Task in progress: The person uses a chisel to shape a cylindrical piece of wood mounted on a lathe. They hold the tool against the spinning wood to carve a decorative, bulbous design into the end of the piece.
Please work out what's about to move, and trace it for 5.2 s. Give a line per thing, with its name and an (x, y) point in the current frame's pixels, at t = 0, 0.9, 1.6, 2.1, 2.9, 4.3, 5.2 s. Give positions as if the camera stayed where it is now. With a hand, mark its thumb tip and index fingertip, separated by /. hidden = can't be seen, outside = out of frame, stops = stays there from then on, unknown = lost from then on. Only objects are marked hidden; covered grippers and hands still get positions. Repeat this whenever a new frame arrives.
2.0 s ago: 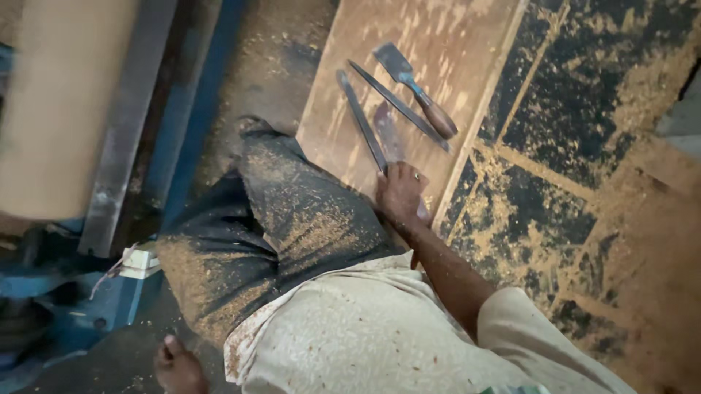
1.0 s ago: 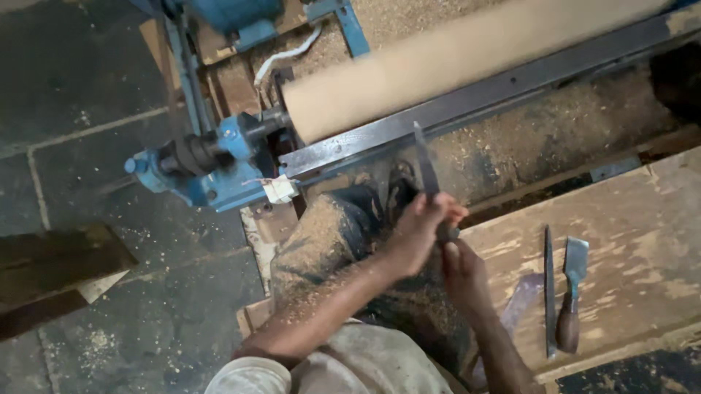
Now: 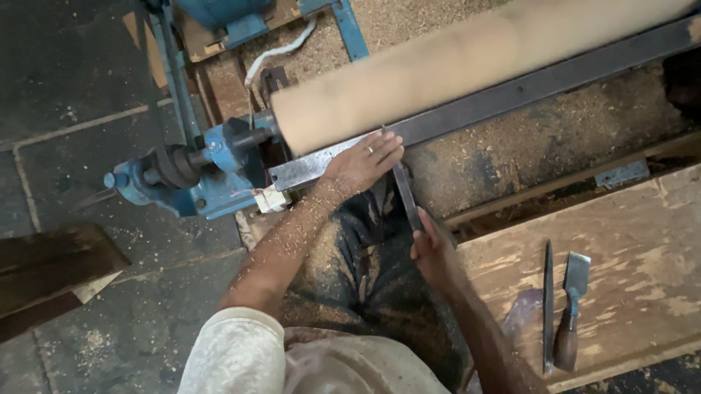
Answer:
long flat steel chisel: (406, 197) (402, 191) (385, 193) (376, 187) (361, 190) (371, 196) (364, 199)
left hand: (379, 169)/(398, 148) (377, 168)/(392, 143) (353, 168)/(368, 145) (339, 154)/(359, 137) (345, 159)/(355, 141) (345, 161)/(351, 143) (347, 165)/(360, 145)
right hand: (416, 233)/(415, 209) (411, 226)/(409, 204) (399, 225)/(395, 202) (392, 217)/(385, 193) (368, 229)/(371, 206) (382, 225)/(378, 201) (370, 232)/(370, 212)

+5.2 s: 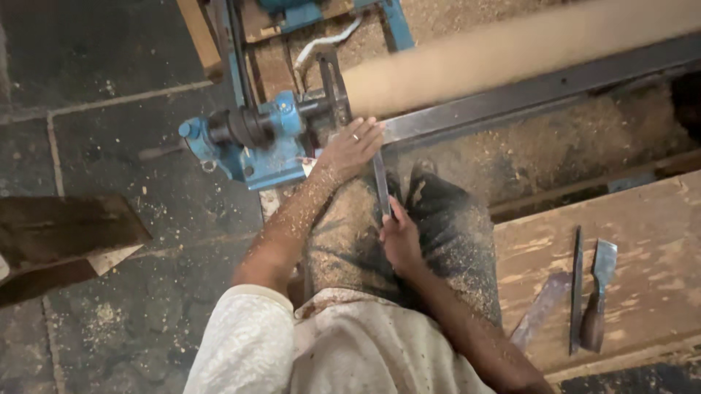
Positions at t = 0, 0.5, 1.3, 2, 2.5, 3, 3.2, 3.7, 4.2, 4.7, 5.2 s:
long flat steel chisel: (381, 184) (396, 181) (405, 170) (397, 180) (405, 176) (398, 173) (396, 182) (406, 178) (411, 174) (414, 173) (406, 180)
left hand: (367, 150)/(381, 131) (377, 146)/(392, 127) (373, 146)/(379, 124) (383, 147)/(399, 126) (381, 148)/(395, 126) (373, 144)/(384, 123) (378, 147)/(392, 126) (392, 146)/(404, 125) (388, 146)/(402, 125) (388, 145)/(397, 122) (394, 148)/(409, 126)
right hand: (386, 216)/(385, 198) (400, 214)/(403, 194) (421, 194)/(412, 177) (399, 214)/(402, 194) (418, 206)/(414, 184) (411, 204)/(408, 185) (398, 211)/(400, 192) (409, 212)/(409, 192) (422, 205)/(420, 186) (432, 205)/(430, 187) (408, 215)/(411, 196)

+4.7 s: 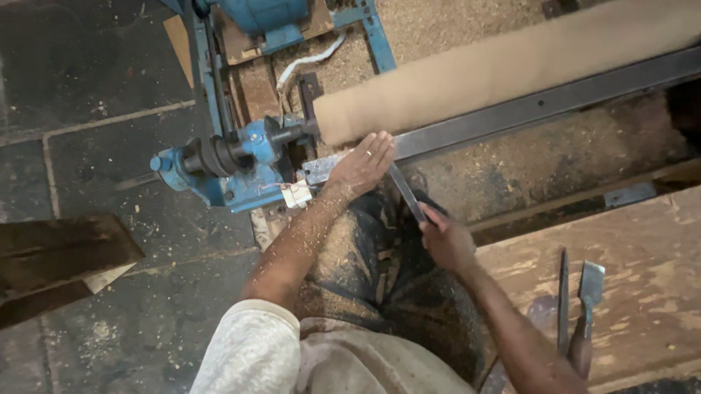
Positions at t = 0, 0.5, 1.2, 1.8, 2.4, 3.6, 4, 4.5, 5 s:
left hand: (380, 166)/(389, 143) (386, 168)/(401, 147) (386, 165)/(397, 143) (386, 168)/(395, 145) (390, 170)/(409, 147) (387, 164)/(399, 142) (388, 169)/(412, 150) (390, 166)/(412, 146) (391, 165)/(409, 143)
right hand: (425, 226)/(423, 207) (402, 235)/(405, 215) (433, 219)/(425, 199) (430, 223)/(424, 201) (405, 234)/(409, 211) (422, 229)/(420, 210) (404, 232)/(407, 213) (406, 233)/(409, 211) (419, 227)/(415, 206)

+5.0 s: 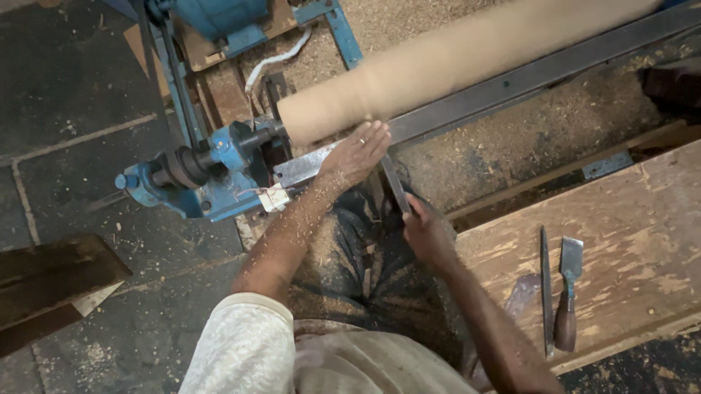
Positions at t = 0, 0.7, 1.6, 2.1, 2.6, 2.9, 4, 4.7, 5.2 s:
right hand: (404, 216)/(399, 195) (397, 213)/(394, 193) (388, 216)/(393, 195) (394, 213)/(394, 192) (407, 208)/(406, 189) (389, 211)/(391, 192) stops

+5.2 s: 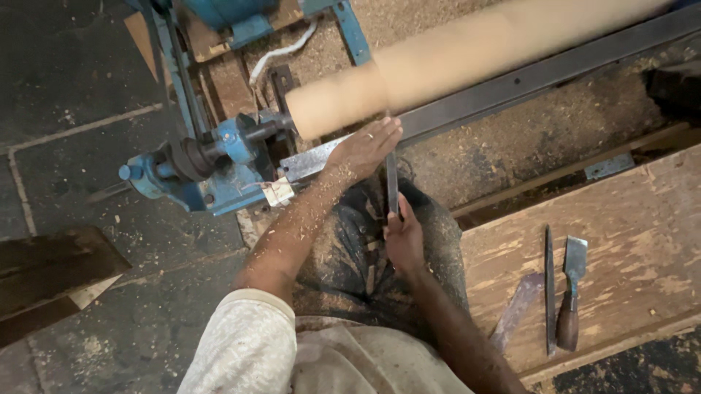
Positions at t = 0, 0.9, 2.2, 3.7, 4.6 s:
long flat steel chisel: (392, 185) (408, 176) (415, 174) (404, 183) (402, 176)
right hand: (390, 213)/(395, 192) (419, 208)/(416, 186) (429, 203)/(424, 181) (405, 209)/(408, 188) (411, 202)/(409, 186)

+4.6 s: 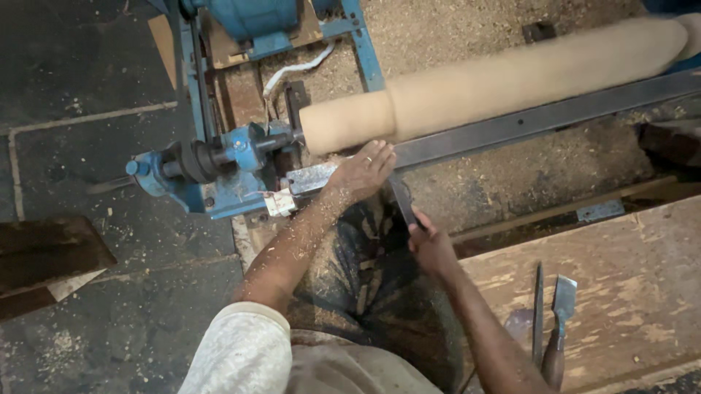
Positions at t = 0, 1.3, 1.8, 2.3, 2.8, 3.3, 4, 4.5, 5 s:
long flat steel chisel: (402, 199) (402, 196) (393, 198) (389, 201) (400, 198) (390, 204) (387, 203) (390, 200) (376, 205)
left hand: (380, 172)/(392, 153) (374, 178)/(382, 155) (373, 172)/(386, 151) (373, 174)/(385, 152) (376, 173)/(382, 151) (377, 175)/(392, 153) (366, 176)/(376, 155) stops
right hand: (409, 226)/(408, 210) (419, 224)/(415, 204) (398, 226)/(398, 209) (393, 229)/(392, 211) (413, 223)/(411, 203) (390, 229)/(392, 212) (393, 227)/(391, 209) (401, 224)/(398, 208) (374, 230)/(377, 212)

